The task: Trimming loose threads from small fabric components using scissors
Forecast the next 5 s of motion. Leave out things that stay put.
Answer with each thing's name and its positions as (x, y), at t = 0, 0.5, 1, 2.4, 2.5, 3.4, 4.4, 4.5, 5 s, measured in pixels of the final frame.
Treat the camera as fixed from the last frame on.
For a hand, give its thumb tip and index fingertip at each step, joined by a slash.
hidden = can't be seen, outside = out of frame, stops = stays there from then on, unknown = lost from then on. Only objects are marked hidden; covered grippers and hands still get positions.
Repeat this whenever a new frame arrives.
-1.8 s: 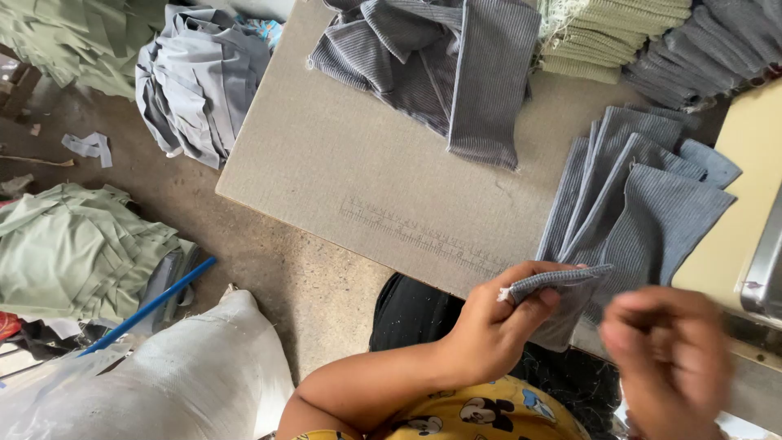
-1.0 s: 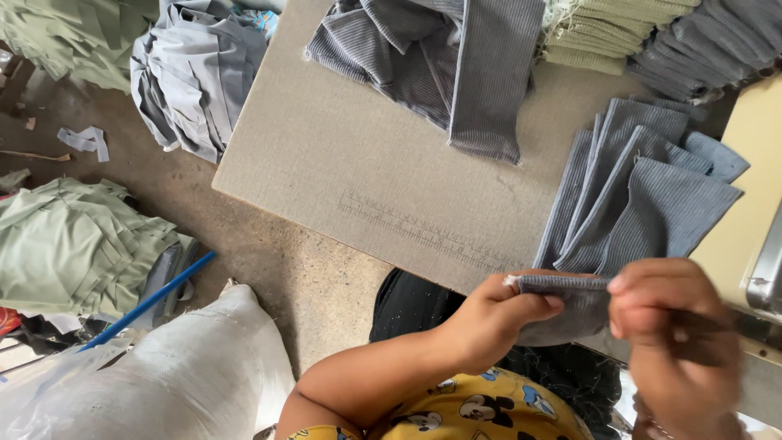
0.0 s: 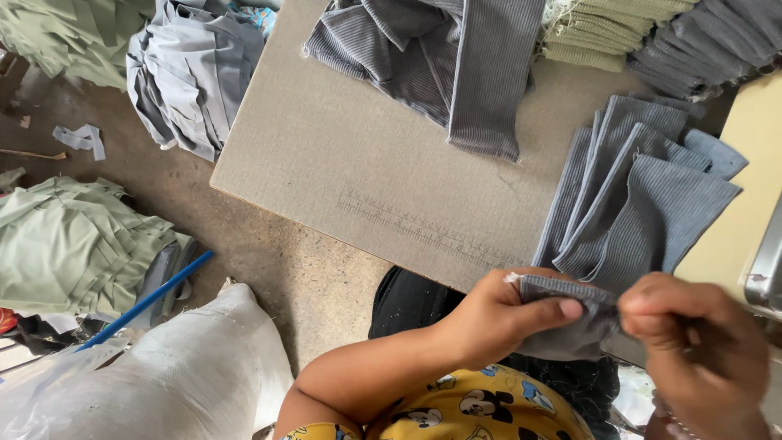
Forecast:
grey ribbed fabric piece: (572, 325) (557, 304) (486, 264) (446, 232) (446, 232) (442, 239) (464, 254) (467, 252) (472, 250)
green-handled thread snips: (690, 335) (669, 335) (653, 336) hidden hidden (533, 338) (563, 337) (588, 337) (570, 334)
left hand: (573, 311)/(591, 303) (553, 280)/(555, 276) (429, 214)/(428, 205) (394, 272)/(371, 264) (429, 296)/(398, 277) (479, 313)/(478, 313) (511, 325)/(500, 303) (514, 318)/(499, 284) (522, 308)/(499, 288)
right hand: (642, 307)/(641, 306) (695, 293)/(650, 253) (602, 343)/(606, 332) (703, 328)/(709, 327) (632, 323)/(645, 312) (519, 349)/(531, 325) (553, 345)/(553, 333) (563, 337)/(581, 317) (549, 340)/(571, 319)

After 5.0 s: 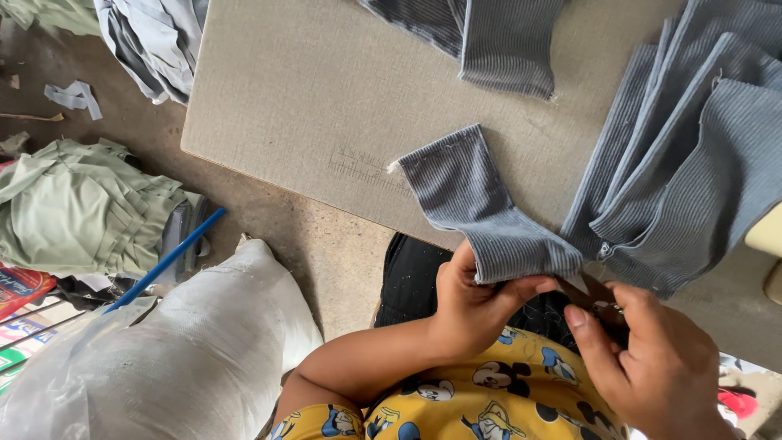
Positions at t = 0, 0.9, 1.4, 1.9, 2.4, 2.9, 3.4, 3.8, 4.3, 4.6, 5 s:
grey ribbed fabric piece: (486, 214) (492, 215) (503, 210) (489, 217) (498, 213) (507, 219) (513, 220) (518, 220) (512, 216) stops
green-handled thread snips: (601, 306) (665, 333) (650, 311) (727, 308) (620, 300) (615, 287) (619, 282) (620, 285) (676, 318) (640, 299) (635, 298)
left hand: (546, 281)/(519, 258) (560, 278)/(529, 249) (564, 297)/(547, 260) (523, 265)/(500, 239) (541, 269)/(534, 257) (540, 261)/(553, 256) (554, 271)/(571, 246) (561, 271)/(580, 247) (559, 266)/(559, 256) (550, 260)/(550, 250) (552, 266)/(509, 286)
right hand: (576, 313)/(604, 289) (599, 307)/(623, 277) (613, 289)/(607, 292) (671, 274)/(674, 266) (600, 272)/(596, 265) (589, 281)/(620, 256) (589, 280)/(624, 259) (586, 283)/(623, 257) (606, 288)/(616, 259) (599, 276)/(590, 278) (596, 267)/(592, 268)

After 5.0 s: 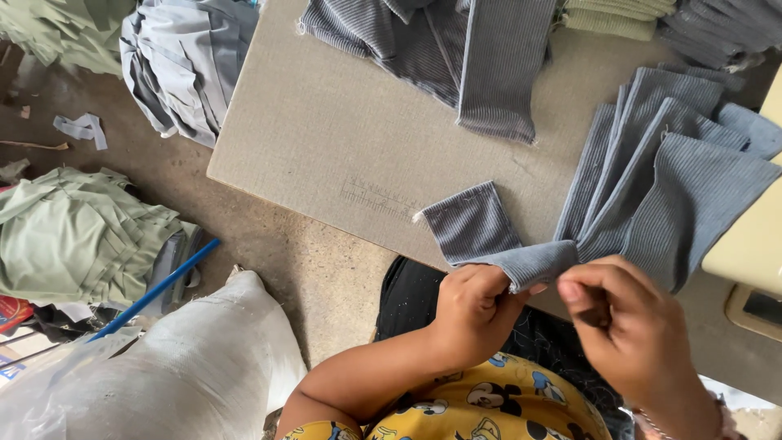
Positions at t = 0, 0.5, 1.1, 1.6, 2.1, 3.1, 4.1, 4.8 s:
grey ribbed fabric piece: (495, 242) (500, 244) (494, 245) (492, 242) (497, 243) (551, 295) (545, 295) (541, 303)
green-handled thread snips: (605, 312) (663, 312) (606, 330) (604, 332) (613, 338) (637, 268) (617, 286) (612, 285)
left hand: (535, 286)/(497, 304) (521, 279)/(530, 266) (522, 285)/(525, 279) (541, 295)/(489, 305) (544, 300)/(532, 299) (546, 278)/(549, 284) (547, 265)/(548, 274) (547, 264)/(547, 277)
right hand: (572, 285)/(568, 287) (619, 303)/(610, 305) (555, 298)/(556, 271) (568, 317)/(554, 323) (574, 310)/(577, 325) (582, 262)/(587, 265) (602, 276)/(626, 264) (576, 301)/(597, 269)

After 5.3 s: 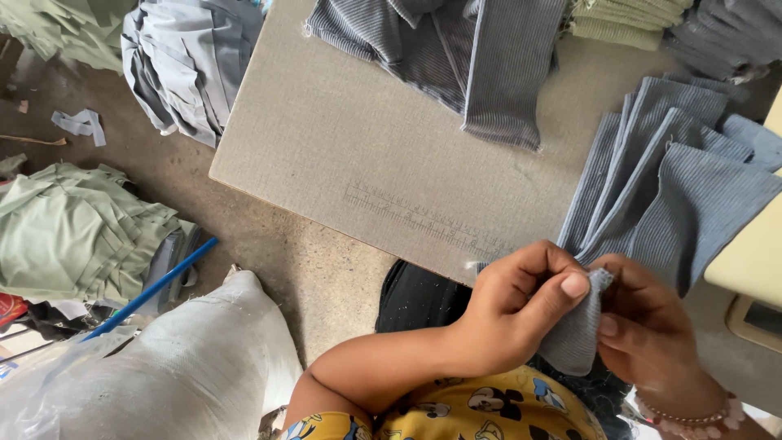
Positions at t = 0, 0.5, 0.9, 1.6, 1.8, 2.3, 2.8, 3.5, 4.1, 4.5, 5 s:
grey ribbed fabric piece: (574, 320) (563, 315) (562, 316) (568, 315) (581, 328) (570, 317) (560, 311) (562, 311) (565, 323) (561, 325) (558, 320)
green-handled thread snips: (625, 295) (632, 295) (627, 293) (628, 296) (627, 295) (626, 292) (642, 301) (623, 299) (621, 296) stops
left hand: (576, 278)/(578, 288) (561, 273)/(557, 287) (560, 273)/(556, 287) (565, 271)/(560, 284) (583, 287)/(582, 293) (563, 279)/(554, 289) (552, 269)/(551, 283) (547, 274)/(551, 285) (556, 281)/(547, 297) (550, 280)/(548, 297) (549, 277)/(546, 292)
right hand: (600, 323)/(586, 284) (597, 299)/(630, 273) (595, 296)/(625, 272) (595, 299)/(620, 274) (599, 325)/(600, 289) (593, 291)/(629, 268) (603, 308)/(625, 263) (590, 298)/(616, 264) (589, 296)/(615, 269) (595, 302)/(625, 275) (591, 301)/(623, 275)

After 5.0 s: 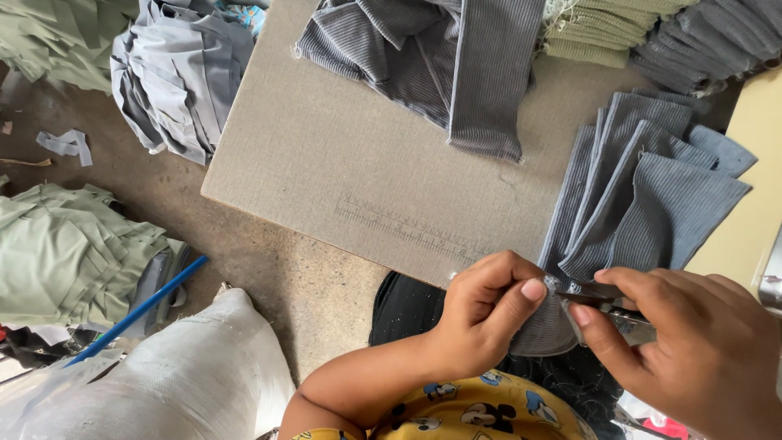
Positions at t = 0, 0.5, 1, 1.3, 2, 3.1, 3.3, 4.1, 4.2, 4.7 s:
grey ribbed fabric piece: (546, 323) (548, 322) (550, 321) (549, 321) (550, 321) (549, 308) (558, 312) (539, 310) stops
green-handled thread snips: (601, 302) (604, 300) (608, 300) (608, 299) (604, 298) (624, 320) (629, 312) (612, 310) (602, 316) (590, 310)
left hand: (535, 282)/(534, 296) (538, 283)/(537, 296) (539, 287)/(540, 296) (539, 286)/(540, 296) (540, 285)/(538, 298) (550, 293)/(540, 298) (553, 297)/(550, 296) (528, 266)/(528, 281) (531, 267)/(529, 281) (534, 275)/(531, 288)
right hand: (577, 304)/(606, 278) (580, 305)/(606, 276) (588, 304)/(614, 274) (584, 307)/(612, 277) (582, 305)/(607, 277) (571, 298)/(568, 285) (579, 291)/(576, 292) (575, 318)/(595, 285) (570, 317)/(585, 292) (569, 311)/(586, 287)

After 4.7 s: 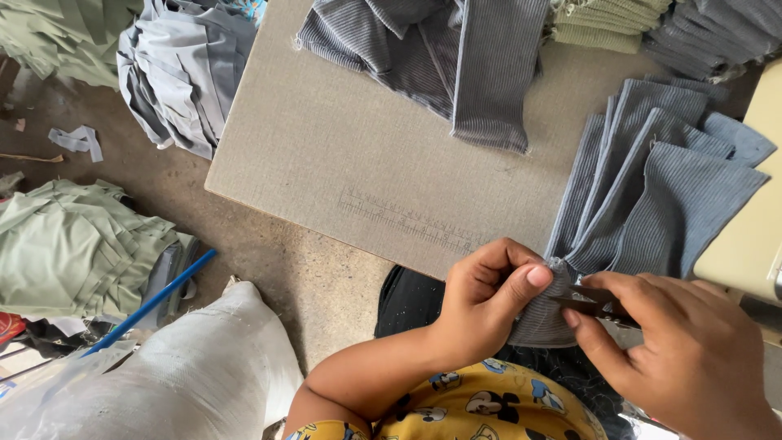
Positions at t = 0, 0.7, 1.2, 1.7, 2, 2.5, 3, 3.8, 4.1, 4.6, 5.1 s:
grey ribbed fabric piece: (544, 312) (553, 300) (551, 299) (558, 296) (548, 296) (539, 306) (469, 232) stops
green-handled thread snips: (599, 307) (603, 323) (606, 335) (616, 362) (623, 347) (633, 324) (643, 303) (592, 216) (621, 205) stops
left hand: (541, 270)/(538, 284) (548, 248)/(544, 259) (549, 267)/(541, 270) (554, 266)/(551, 273) (533, 247)/(531, 265) (482, 233)/(480, 257) (402, 211)/(389, 186) (483, 221)/(465, 185) (492, 219)/(471, 188) (492, 241)/(474, 207) (471, 225)/(456, 201)
right hand: (576, 307)/(595, 283) (591, 378)/(627, 358) (568, 308)/(567, 305) (583, 354)/(572, 359) (621, 355)/(616, 363) (569, 320)/(552, 295) (598, 306)/(610, 260) (566, 257)/(607, 180) (634, 310)/(685, 265) (544, 350)/(559, 306) (542, 294)/(558, 277)

